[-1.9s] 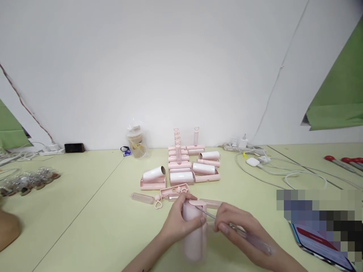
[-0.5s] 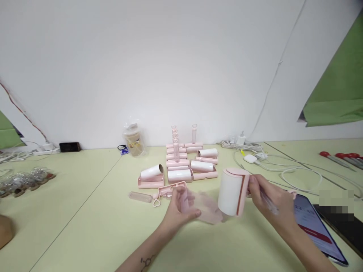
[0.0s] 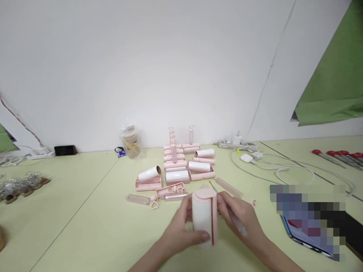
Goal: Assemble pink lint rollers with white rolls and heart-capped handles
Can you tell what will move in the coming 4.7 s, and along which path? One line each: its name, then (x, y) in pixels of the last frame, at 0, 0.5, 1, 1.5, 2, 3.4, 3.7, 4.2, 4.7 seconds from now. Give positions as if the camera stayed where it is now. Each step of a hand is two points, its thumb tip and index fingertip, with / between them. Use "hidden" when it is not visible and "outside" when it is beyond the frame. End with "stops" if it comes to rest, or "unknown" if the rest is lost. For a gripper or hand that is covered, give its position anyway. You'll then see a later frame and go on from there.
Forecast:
clear-handled screwdriver: (231, 214) (250, 236) (245, 223) (245, 226) (238, 234) (244, 193) (242, 207) (238, 210) (239, 216)
white lint roll: (201, 221) (195, 222) (195, 220) (194, 217) (192, 212) (189, 197) (194, 195) (193, 198) (192, 199)
pink roller frame: (214, 219) (205, 222) (206, 218) (205, 214) (203, 212) (225, 188) stops
translucent pink roller cover: (202, 205) (206, 199) stops
clear handle tube: (227, 208) (215, 216) (215, 216) (213, 215) hidden (258, 213) stops
pink heart cap: (253, 203) hidden hidden hidden hidden hidden (275, 223) stops
left hand: (208, 229)/(200, 198) (203, 225)/(199, 219) (205, 224)/(202, 218) (203, 220)/(198, 215) (203, 221)/(197, 208) (190, 208)/(189, 192) (198, 200)/(196, 180) (195, 205)/(196, 185) (195, 204)/(195, 184)
right hand: (217, 198)/(220, 211) (224, 219)/(232, 250) (225, 201)/(230, 227) (223, 207)/(227, 229) (214, 222)/(212, 232) (230, 182)/(231, 191) (220, 191)/(218, 205) (218, 198)/(216, 210) (218, 205)/(217, 219)

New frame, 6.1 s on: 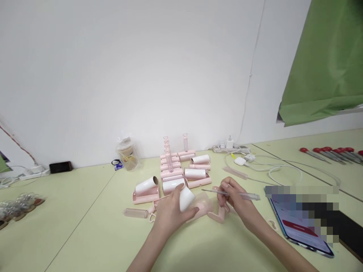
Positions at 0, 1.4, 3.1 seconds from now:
clear-handled screwdriver: (235, 195) (236, 176) hidden
white lint roll: (186, 199) (200, 199) (204, 187)
pink roller frame: (221, 212) (221, 212) (152, 227)
left hand: (191, 206)/(184, 187) (204, 210)/(198, 187) (155, 219)/(154, 209)
right hand: (222, 182)/(221, 193) (232, 184)/(230, 183) unknown

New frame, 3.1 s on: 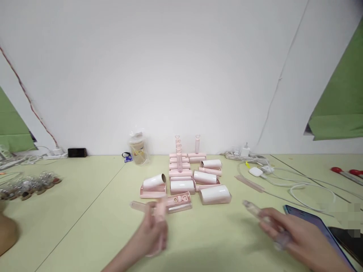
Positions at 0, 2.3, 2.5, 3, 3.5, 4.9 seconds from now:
clear-handled screwdriver: hidden hidden (214, 199) (204, 191) (195, 158) (253, 221)
pink roller frame: (160, 225) (208, 202) stops
clear handle tube: hidden (170, 245) (206, 245) (212, 235) (213, 226) hidden
left hand: (162, 217)/(161, 207) (166, 257)/(173, 242) (200, 252)/(205, 238) (211, 242)/(215, 229) (211, 235)/(214, 222) (200, 221)/(202, 207)

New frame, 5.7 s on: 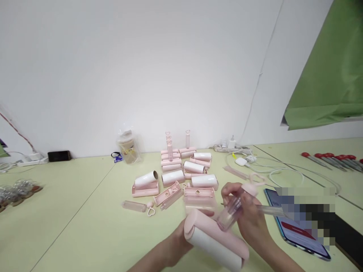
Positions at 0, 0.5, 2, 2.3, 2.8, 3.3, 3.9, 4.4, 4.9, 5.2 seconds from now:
clear-handled screwdriver: (258, 209) (291, 196) (227, 264) (235, 263) (249, 213) (239, 242) (234, 246) (239, 264) (221, 225) (260, 223)
white lint roll: (214, 249) (185, 232) (195, 244) (190, 235) (183, 222) (189, 212) (189, 212) (182, 205) (183, 196) (208, 203)
pink roller frame: (220, 232) (196, 230) (207, 247) (215, 249) (235, 211) (238, 210) (238, 210) (238, 210) (238, 210) (237, 214)
clear handle tube: (231, 212) (221, 230) hidden hidden (249, 219) (263, 235) (263, 235) (263, 235) (263, 235) (253, 222)
pink heart cap: (253, 184) (252, 233) (249, 239) (267, 249) (282, 257) (298, 266) (298, 266) (298, 266) (298, 266) hidden
pink round end plug: hidden hidden hidden hidden (186, 201) (193, 207) (194, 207) (202, 208) (203, 205) hidden
left hand: (188, 235)/(211, 219) (191, 207)/(188, 201) (205, 218)/(200, 216) (192, 209)/(191, 214) (191, 205)/(186, 201) (194, 218)/(192, 203) (192, 218)/(190, 204) (184, 209)/(181, 194) (186, 200)/(182, 185) (211, 211)/(214, 197)
right hand: (241, 190)/(226, 195) (288, 177)/(257, 182) (213, 232)/(199, 219) (221, 231)/(205, 215) (234, 201)/(232, 186) (209, 223)/(206, 236) (207, 225)/(206, 237) (202, 238)/(202, 244) (207, 212)/(201, 203) (239, 213)/(243, 212)

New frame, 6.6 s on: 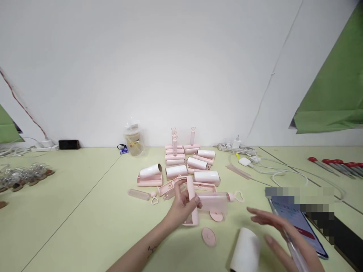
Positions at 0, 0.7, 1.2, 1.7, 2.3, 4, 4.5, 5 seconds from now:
clear-handled screwdriver: (293, 249) (221, 210) (211, 192) (241, 241) (239, 200) hidden (232, 222) (255, 223)
white lint roll: (246, 252) (208, 205) (203, 198) stops
pink roller frame: (192, 200) (178, 194) (185, 199) (184, 200) (182, 199) hidden (177, 190) (173, 200)
clear handle tube: (212, 198) (183, 238) (189, 238) (189, 235) (188, 233) hidden (208, 210) (186, 234)
pink heart cap: (236, 196) (191, 268) (204, 266) (203, 263) (202, 261) hidden hidden (197, 204)
pink round end plug: (209, 236) (209, 236) (209, 236) (221, 225) (223, 198) hidden hidden hidden
left hand: (199, 195)/(188, 183) (187, 204)/(182, 206) (193, 208)/(188, 190) (189, 209)/(190, 194) (187, 209)/(188, 192) unknown
right hand: (259, 236)/(250, 217) (205, 213)/(204, 198) (198, 194)/(201, 188) (222, 225)/(218, 227) (223, 190)/(230, 205) unknown

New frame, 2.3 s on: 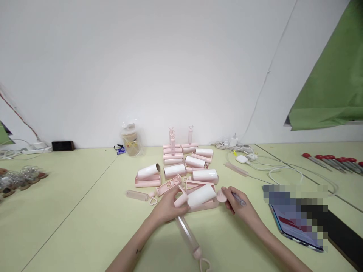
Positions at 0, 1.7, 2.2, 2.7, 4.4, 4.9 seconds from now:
clear-handled screwdriver: (237, 198) hidden (232, 220) (255, 221) hidden (189, 164)
pink roller frame: (181, 199) hidden (176, 189) (172, 199) (172, 199) hidden
clear handle tube: (188, 233) hidden (207, 209) (185, 234) hidden hidden
pink heart cap: (202, 261) hidden hidden (195, 203) hidden (185, 185)

